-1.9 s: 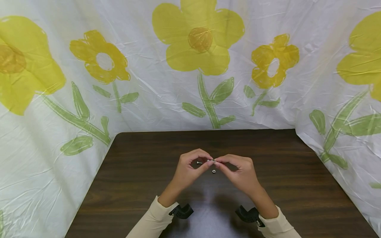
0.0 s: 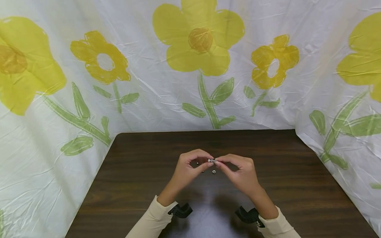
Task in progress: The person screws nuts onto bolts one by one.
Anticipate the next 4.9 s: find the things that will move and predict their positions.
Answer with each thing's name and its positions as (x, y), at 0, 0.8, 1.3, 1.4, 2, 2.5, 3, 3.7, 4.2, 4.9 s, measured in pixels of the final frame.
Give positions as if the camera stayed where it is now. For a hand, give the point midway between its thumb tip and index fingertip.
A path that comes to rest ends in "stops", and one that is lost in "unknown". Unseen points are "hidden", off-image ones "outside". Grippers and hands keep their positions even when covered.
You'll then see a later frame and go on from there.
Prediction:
silver bolt: (212, 161) (212, 162) (213, 160) (213, 161) (212, 161) (211, 162) (212, 162) (212, 161) (212, 160) (208, 168)
silver hex nut: (211, 161) (210, 162) (211, 160) (212, 161) (211, 161) (209, 162) (211, 162) (210, 161) (210, 160) (207, 168)
left hand: (210, 163) (207, 161) (209, 161) (209, 163) (209, 163) (205, 160) (209, 163) (209, 163) (206, 161) (203, 169)
right hand: (213, 163) (212, 165) (214, 164) (214, 164) (213, 164) (212, 165) (214, 164) (213, 164) (213, 163) (208, 171)

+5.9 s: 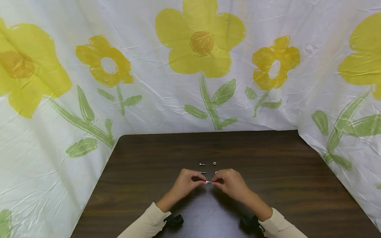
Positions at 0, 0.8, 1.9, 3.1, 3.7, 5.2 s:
silver bolt: (209, 182) (210, 189) stops
silver hex nut: (207, 182) (209, 189) stops
left hand: (205, 183) (207, 190) (206, 189) (199, 172) (198, 172) (199, 169)
right hand: (210, 184) (210, 191) (211, 188) (213, 173) (214, 174) (213, 170)

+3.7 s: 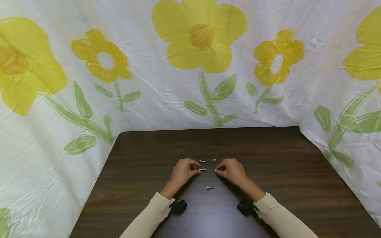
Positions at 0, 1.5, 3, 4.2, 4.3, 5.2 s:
silver bolt: (202, 170) (203, 167) (212, 159) (213, 156) (213, 156) (214, 152)
silver hex nut: (216, 170) (217, 165) (215, 159) (217, 156) (218, 156) (219, 152)
left hand: (198, 169) (199, 166) (208, 159) (210, 156) (210, 156) (208, 153)
right hand: (214, 171) (213, 167) (213, 161) (214, 157) (214, 157) (216, 155)

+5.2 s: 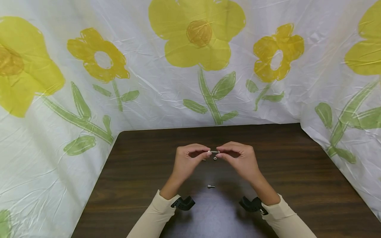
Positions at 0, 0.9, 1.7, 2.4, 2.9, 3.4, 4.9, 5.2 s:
right hand: (216, 153) (214, 150) (214, 151) (220, 155) (218, 143) (214, 151) (215, 149) (214, 153)

